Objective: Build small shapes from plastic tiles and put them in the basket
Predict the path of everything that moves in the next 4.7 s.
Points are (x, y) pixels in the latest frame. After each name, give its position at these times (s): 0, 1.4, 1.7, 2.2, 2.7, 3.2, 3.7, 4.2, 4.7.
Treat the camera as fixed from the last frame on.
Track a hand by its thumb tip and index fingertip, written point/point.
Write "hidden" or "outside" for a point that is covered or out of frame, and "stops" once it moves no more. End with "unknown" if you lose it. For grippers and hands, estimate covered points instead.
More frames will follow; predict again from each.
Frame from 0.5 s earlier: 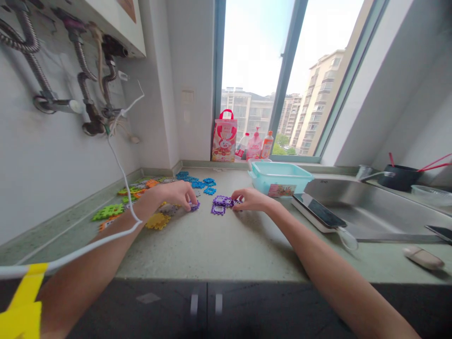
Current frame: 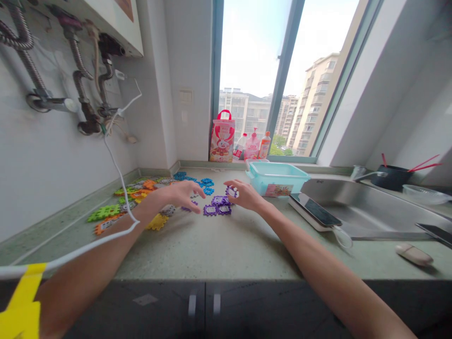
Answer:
stack of purple tiles: (215, 209) (211, 208) (212, 208) (212, 207) (213, 209) (208, 204) (212, 207) (214, 204) (251, 166)
purple plastic tile: (220, 201) (220, 201) (228, 201) (229, 196) (231, 193) (222, 207) (215, 188) hidden hidden
left hand: (199, 213)/(205, 201) (208, 218)/(207, 206) (207, 216)/(206, 207) (208, 216)/(207, 206) (208, 216)/(207, 207) (205, 212)/(202, 206) (210, 216)/(208, 209) (208, 218)/(206, 209) (205, 218)/(208, 204)
right hand: (229, 196)/(223, 185) (214, 204)/(210, 202) (238, 205)/(231, 199) (232, 199)/(229, 198) (231, 195)/(229, 190) (225, 211)/(225, 206) (219, 197)/(218, 189) (216, 215)/(212, 205) (251, 173)/(250, 165)

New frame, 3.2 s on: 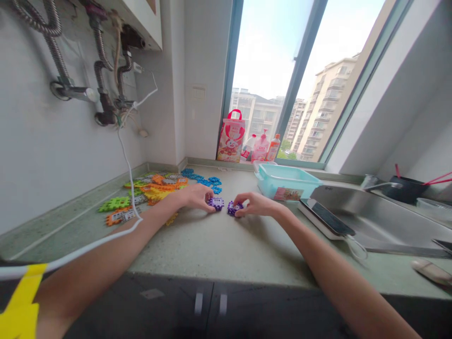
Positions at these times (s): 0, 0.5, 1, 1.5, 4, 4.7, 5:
stack of purple tiles: (216, 202) (220, 206) (223, 204) (263, 167) (279, 176) hidden hidden
purple plastic tile: (234, 207) (230, 188) hidden hidden hidden hidden hidden
left hand: (214, 211)/(211, 204) (219, 215)/(216, 208) (217, 217)/(215, 208) (214, 217)/(217, 203) (214, 204)/(211, 190) (213, 200)/(213, 192) (206, 196)/(209, 187)
right hand: (235, 212)/(234, 206) (230, 197)/(229, 189) (224, 214)/(221, 205) (263, 174)/(263, 167) unknown

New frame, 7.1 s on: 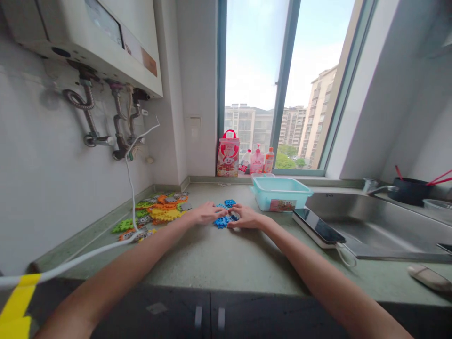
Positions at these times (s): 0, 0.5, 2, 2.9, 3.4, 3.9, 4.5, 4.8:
stack of blue tiles: (225, 217) (230, 225) (229, 225) (222, 220) (226, 221) stops
blue plastic tile: hidden (231, 235) (231, 235) (231, 235) (231, 235) (231, 235) (231, 235) (242, 228)
left hand: (227, 213)/(225, 211) (229, 218)/(233, 213) (209, 227)/(213, 218) (213, 223)/(210, 216) (227, 231)/(220, 223) (221, 233)/(220, 224) stops
right hand: (227, 227)/(226, 213) (238, 210)/(237, 203) (235, 218)/(234, 211) (234, 229)/(229, 221) (240, 217)/(236, 209) (231, 228)/(225, 220) (248, 241)/(243, 229) (256, 230)/(251, 222)

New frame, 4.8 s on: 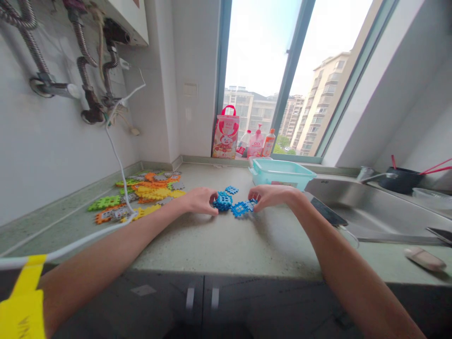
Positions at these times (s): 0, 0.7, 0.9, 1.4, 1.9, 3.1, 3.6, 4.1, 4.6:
blue plastic tile: (241, 209) (248, 215) (248, 215) (242, 209) (227, 192) hidden hidden hidden hidden
right hand: (255, 212)/(250, 204) (225, 203)/(225, 194) (232, 205)/(231, 196) (245, 216)/(237, 204) (227, 198)/(226, 194) (230, 190)/(225, 190) (232, 199)/(231, 195) (229, 195)/(227, 186) (225, 208)/(219, 188)

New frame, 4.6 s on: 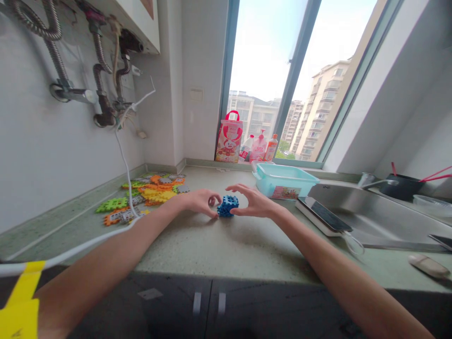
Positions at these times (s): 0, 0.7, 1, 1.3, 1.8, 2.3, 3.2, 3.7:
stack of blue tiles: (227, 206) (227, 207) (231, 206) (242, 194) (285, 167) (281, 170) stops
right hand: (232, 212)/(225, 191) (224, 217)/(216, 200) (229, 217)/(220, 199) (240, 201)/(234, 185) (279, 167)/(287, 157) (273, 172)/(280, 165) stops

